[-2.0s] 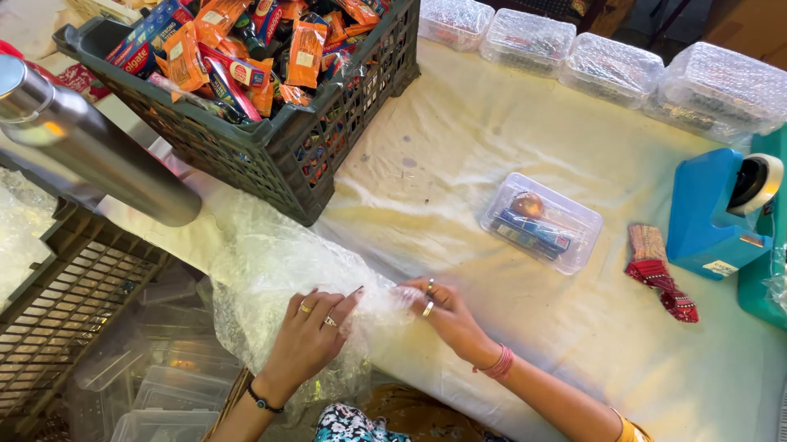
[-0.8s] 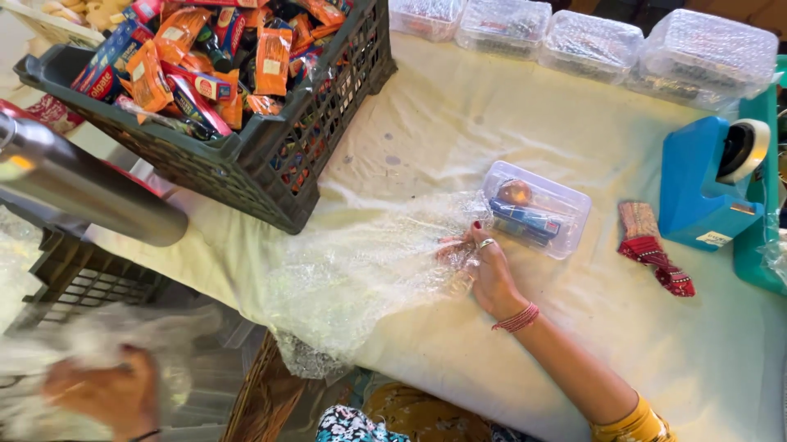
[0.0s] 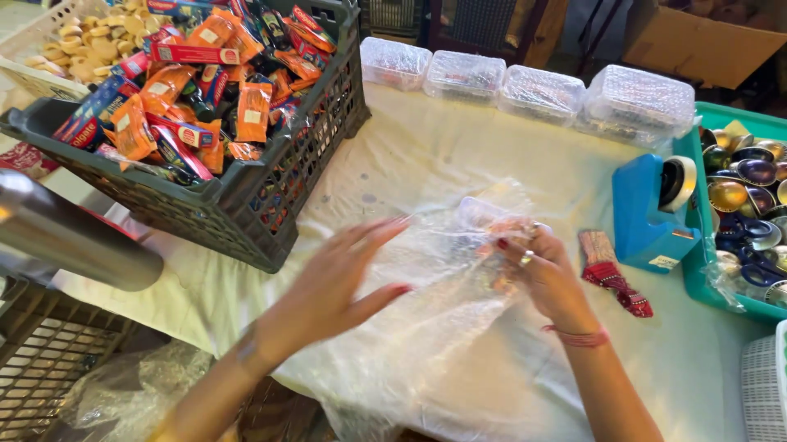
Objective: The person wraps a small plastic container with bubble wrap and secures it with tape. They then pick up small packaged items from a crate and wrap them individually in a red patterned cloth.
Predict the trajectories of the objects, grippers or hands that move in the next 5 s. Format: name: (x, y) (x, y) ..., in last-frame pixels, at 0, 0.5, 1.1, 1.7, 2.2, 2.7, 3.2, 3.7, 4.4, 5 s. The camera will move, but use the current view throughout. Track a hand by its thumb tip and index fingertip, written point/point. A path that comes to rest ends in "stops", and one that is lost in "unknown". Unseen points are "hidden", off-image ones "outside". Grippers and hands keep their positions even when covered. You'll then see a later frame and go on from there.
bubble wrap sheet: (424, 313) (451, 320) (446, 293) (450, 289) (453, 292) (446, 321) (428, 319) (426, 322) (430, 315) (419, 314)
left hand: (406, 290)/(402, 221) (485, 234)/(491, 214) (434, 191)/(431, 197) (431, 195)/(430, 199) (433, 197)/(425, 183) (478, 244)/(490, 205) (485, 240)/(488, 234) (490, 241)/(497, 232) (488, 247)/(495, 239) (475, 225)/(478, 243)
right hand: (508, 247)/(501, 232) (535, 234)/(524, 230) (533, 240)/(521, 235) (540, 237)/(532, 231) (536, 237)/(529, 234) (526, 268)/(502, 247) (505, 254)/(498, 256) (510, 247)/(500, 250) (521, 231)/(516, 221) (486, 249)/(485, 234)

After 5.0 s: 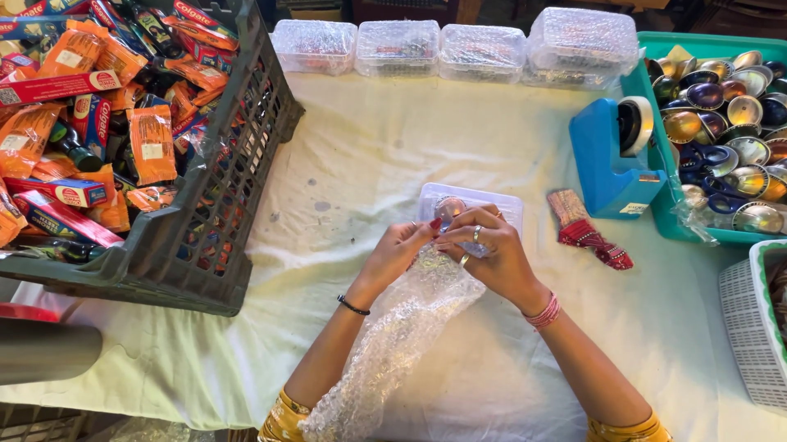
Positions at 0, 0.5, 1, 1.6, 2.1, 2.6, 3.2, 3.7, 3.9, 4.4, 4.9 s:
bubble wrap sheet: (391, 334) (380, 341) (380, 345) (400, 345) (441, 372) (452, 390) (463, 409) (474, 388) (471, 390) (448, 333) (459, 292)
left hand: (430, 225)/(437, 242) (436, 225)/(435, 237) (432, 220)/(426, 225) (470, 271)/(450, 272) (521, 337)/(507, 333) (533, 337)/(515, 339) (557, 383)/(564, 367) (542, 341)/(518, 316) (547, 327)/(536, 315) (491, 236)/(487, 261) (478, 200)/(479, 215)
right hand: (445, 252)/(440, 238) (437, 271)/(427, 258) (434, 280)/(423, 264) (447, 332)/(441, 313) unknown

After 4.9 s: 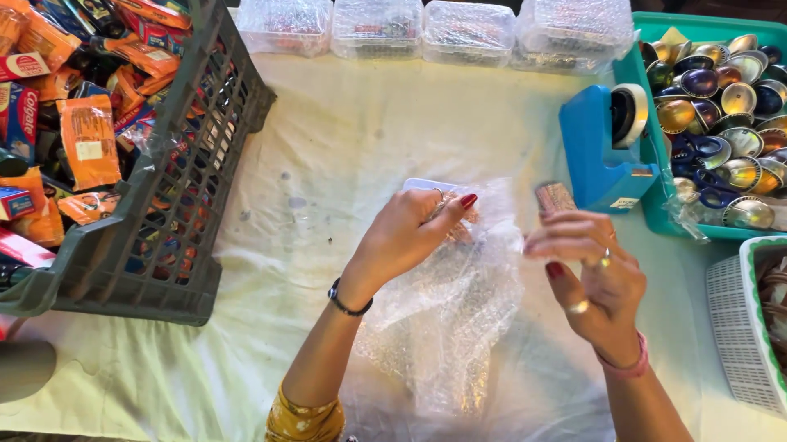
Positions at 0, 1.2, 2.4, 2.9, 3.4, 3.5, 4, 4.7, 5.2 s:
clear plastic container with toiletries: (449, 216) (449, 216) (449, 216) (449, 216) (449, 216) (449, 216) (449, 216) (605, 179) (487, 191)
bubble wrap sheet: (449, 301) (470, 295) (492, 182) (434, 213) (433, 240) (430, 240) (427, 224) (442, 190) (434, 216)
left hand: (472, 201)/(472, 216) (493, 298)/(521, 276) (386, 159)/(385, 148) (369, 280)/(385, 258) (485, 280)/(483, 210) (478, 273)/(474, 204) (440, 254)/(410, 179) (469, 202)/(477, 164) (334, 188)/(390, 164)
right hand: (541, 256)/(542, 246) (480, 312)/(537, 210) (624, 184)/(619, 157) (555, 294)/(547, 282) (554, 310)/(523, 286) (563, 301)/(537, 284) (496, 273)/(510, 193) (611, 241)/(653, 190) (490, 240)/(534, 182)

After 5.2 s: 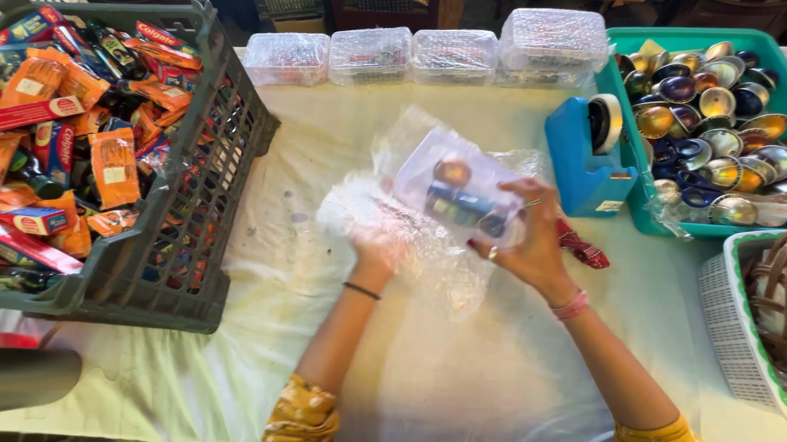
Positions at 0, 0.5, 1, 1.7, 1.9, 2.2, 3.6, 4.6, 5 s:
clear plastic container with toiletries: (461, 192) (424, 195) (428, 197) (444, 208) (439, 216) (432, 219) (434, 218) (443, 234) (443, 234)
left hand: (330, 199)/(382, 175) (452, 330)/(466, 277) (474, 271)/(468, 253) (406, 227)/(386, 195) (400, 228)/(392, 196) (391, 223)/(391, 189) (432, 355)/(437, 281) (437, 222)/(442, 219) (443, 218)/(436, 193)
right hand: (473, 239)/(508, 183) (446, 241)/(456, 183) (456, 243)/(455, 185) (490, 233)/(475, 201) (486, 232)/(473, 193) (484, 261)/(459, 204) (466, 258)/(464, 205) (486, 239)/(488, 222) (488, 222)/(488, 214)

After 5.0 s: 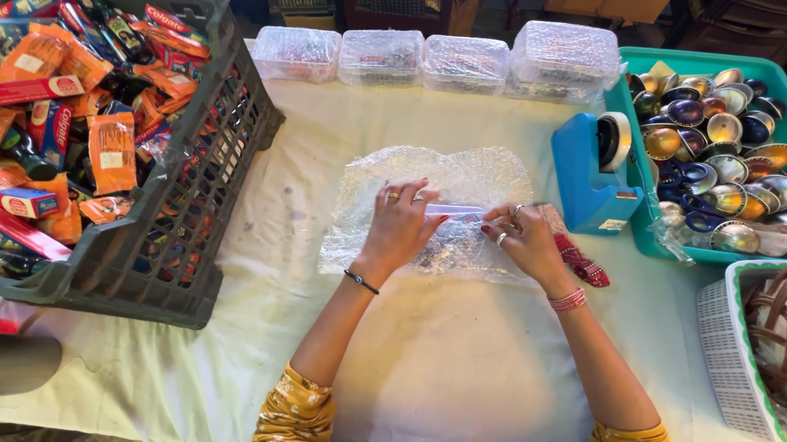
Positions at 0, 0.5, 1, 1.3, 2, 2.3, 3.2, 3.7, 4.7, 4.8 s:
bubble wrap sheet: (430, 216) (429, 216) (430, 218) (423, 222) (434, 232) stops
left hand: (444, 223)/(439, 197) (466, 240)/(450, 199) (464, 239)/(452, 198) (451, 238)/(450, 198) (442, 228)/(452, 203) (422, 227)/(435, 226) (423, 240)/(428, 231) (423, 240)/(426, 226) (425, 243)/(423, 236) (431, 237)/(424, 232)
right hand: (490, 230)/(489, 222) (491, 232)/(489, 221) (477, 185)/(487, 161) (445, 176)/(452, 149) (462, 249)/(454, 235) (456, 243)/(453, 231) (451, 249)/(442, 236) (452, 250)/(452, 245) (459, 274)/(453, 262) (447, 280)/(450, 262)

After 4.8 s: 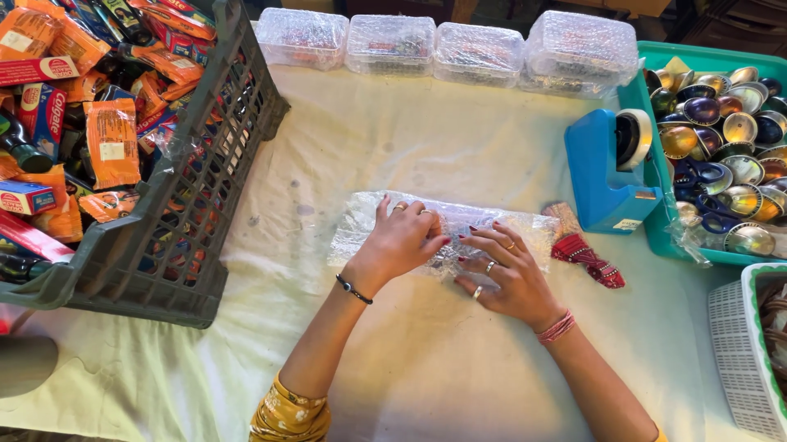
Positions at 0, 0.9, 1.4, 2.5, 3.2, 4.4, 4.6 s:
clear plastic container with toiletries: (450, 237) (458, 247) (452, 272) (456, 303) (455, 303) (452, 306) (451, 295)
bubble wrap sheet: (444, 237) (456, 253) (453, 290) (456, 319) (455, 321) (448, 334) (451, 326)
left hand: (440, 239)/(433, 234) (454, 222)/(422, 217) (444, 219)/(451, 221) (450, 228)/(458, 232) (451, 225)/(448, 219) (457, 237)/(463, 229) (446, 226)/(453, 216)
right hand: (458, 284)/(461, 266) (489, 232)/(496, 225) (484, 244)/(484, 221) (489, 236)/(482, 221) (467, 245)/(471, 238) (471, 244)/(470, 235) (460, 257)/(462, 227)

